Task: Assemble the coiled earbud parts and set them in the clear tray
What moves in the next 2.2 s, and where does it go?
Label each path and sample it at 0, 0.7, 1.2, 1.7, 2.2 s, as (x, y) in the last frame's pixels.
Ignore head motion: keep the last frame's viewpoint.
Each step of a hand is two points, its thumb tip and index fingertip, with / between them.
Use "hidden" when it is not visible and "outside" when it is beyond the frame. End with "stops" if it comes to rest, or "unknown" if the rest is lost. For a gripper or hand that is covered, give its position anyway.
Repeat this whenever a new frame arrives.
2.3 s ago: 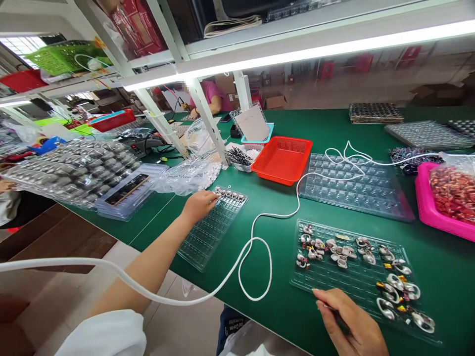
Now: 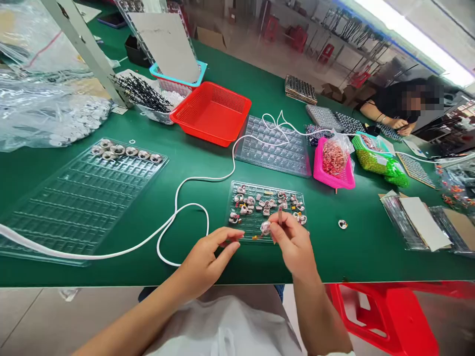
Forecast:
white coiled earbud with yellow battery: (265, 228) (245, 258) (245, 257) (255, 256) (238, 245)
metal tweezers: (280, 216) (258, 240) (259, 242) (269, 236) (271, 245)
left hand: (239, 245)/(246, 239) (245, 256)/(248, 254) (246, 262)/(250, 252) (257, 262)/(255, 255) (244, 242)/(246, 236)
right hand: (272, 223)/(268, 224) (250, 248)/(245, 250) (250, 247)/(245, 250) (259, 247)/(255, 249) (253, 247)/(253, 243)

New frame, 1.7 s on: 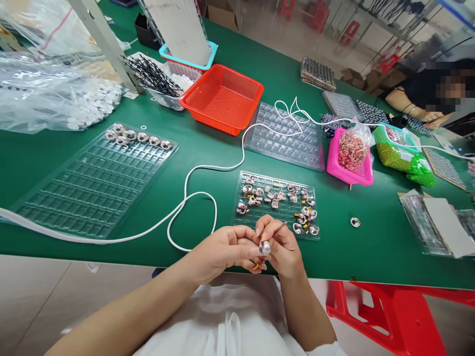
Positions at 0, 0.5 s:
white coiled earbud with yellow battery: (263, 249) (245, 237)
metal tweezers: (278, 229) (280, 239)
left hand: (265, 256)/(263, 247) (253, 234)/(254, 228)

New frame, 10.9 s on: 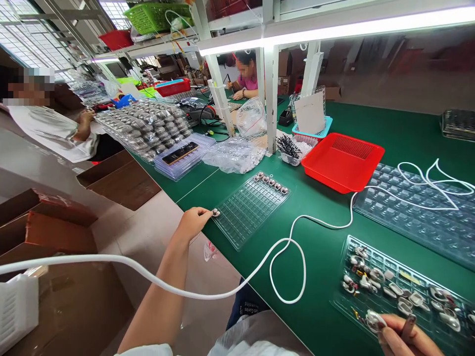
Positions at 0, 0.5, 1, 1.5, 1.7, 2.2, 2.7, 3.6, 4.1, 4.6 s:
white coiled earbud with yellow battery: hidden hidden (376, 324) outside outside (391, 346) (361, 312) (355, 310) (360, 313) (378, 332)
metal tweezers: hidden hidden (412, 332) outside outside outside outside outside outside outside

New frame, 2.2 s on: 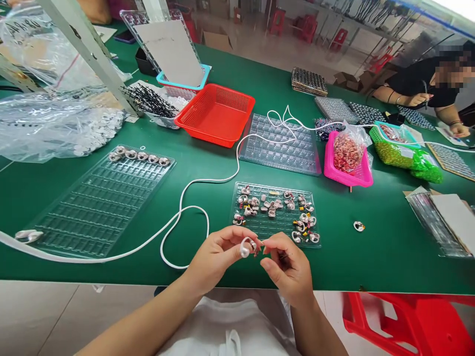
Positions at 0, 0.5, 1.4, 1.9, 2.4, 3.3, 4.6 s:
white coiled earbud with yellow battery: (247, 247) (225, 240) (223, 241) (227, 240) (240, 244) (243, 246) (240, 248)
metal tweezers: (281, 256) (260, 269) (254, 275) (258, 269) (267, 256) (265, 252) (259, 247)
left hand: (253, 244)/(255, 239) (230, 245)/(233, 232) (228, 246)/(229, 234) (230, 239)/(232, 234) (244, 240)/(241, 238) (250, 243)/(251, 241) (249, 248)/(244, 245)
right hand: (262, 260)/(262, 247) (246, 263)/(239, 246) (243, 264)/(234, 248) (246, 261)/(239, 248) (248, 250)/(246, 247) (250, 252)/(249, 252) (248, 253)/(245, 254)

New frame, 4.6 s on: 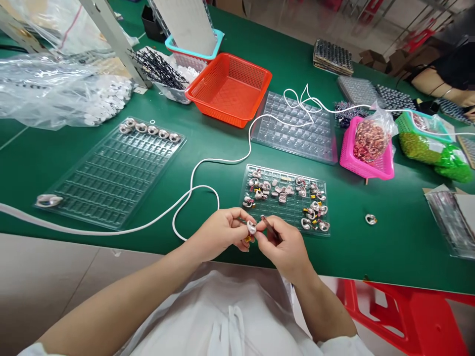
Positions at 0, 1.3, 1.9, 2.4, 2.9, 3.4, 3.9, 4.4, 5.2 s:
white coiled earbud with yellow battery: (251, 229) (256, 229) (253, 227) (251, 227) (252, 221) (250, 226) (252, 226) (245, 230) (238, 221)
metal tweezers: (270, 229) (268, 220) (265, 218) (265, 219) (266, 237) (265, 240) (258, 249) (246, 258) (290, 253)
left hand: (260, 229)/(255, 227) (254, 234)/(254, 228) (246, 231)/(251, 232) (247, 230)/(252, 229) (249, 226)/(249, 224) (248, 232)/(251, 229) (245, 225)/(251, 221) (248, 231)/(249, 232) (244, 220)/(245, 218)
right hand: (259, 234)/(255, 235) (258, 230)/(260, 234) (254, 227)/(257, 232) (257, 228)/(255, 232) (257, 235)/(247, 233) (258, 238)/(251, 236) (260, 240)/(251, 238) (254, 245)/(240, 237) (278, 246)/(268, 240)

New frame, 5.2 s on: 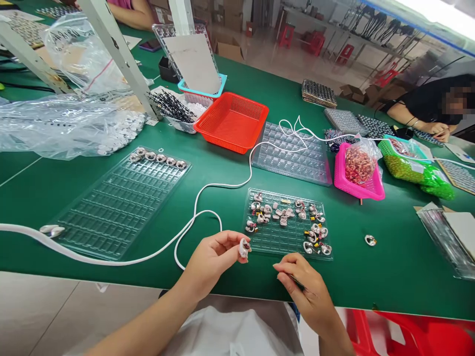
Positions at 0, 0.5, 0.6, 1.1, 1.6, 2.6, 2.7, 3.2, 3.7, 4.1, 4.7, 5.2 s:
metal tweezers: (295, 281) (299, 269) (298, 268) (295, 266) (296, 264) (295, 272) (294, 271) (295, 272) (294, 265) (293, 256) (290, 250) (289, 249)
right hand: (283, 274)/(273, 267) (282, 269)/(284, 261) (281, 268)/(283, 260) (276, 266)/(279, 259) (275, 264)/(277, 258) (274, 269)/(278, 261) (273, 269)/(277, 261) (272, 269)/(276, 261) (273, 264)/(276, 257) (277, 258)/(278, 253) (279, 249)/(275, 246) (275, 250)/(273, 247)

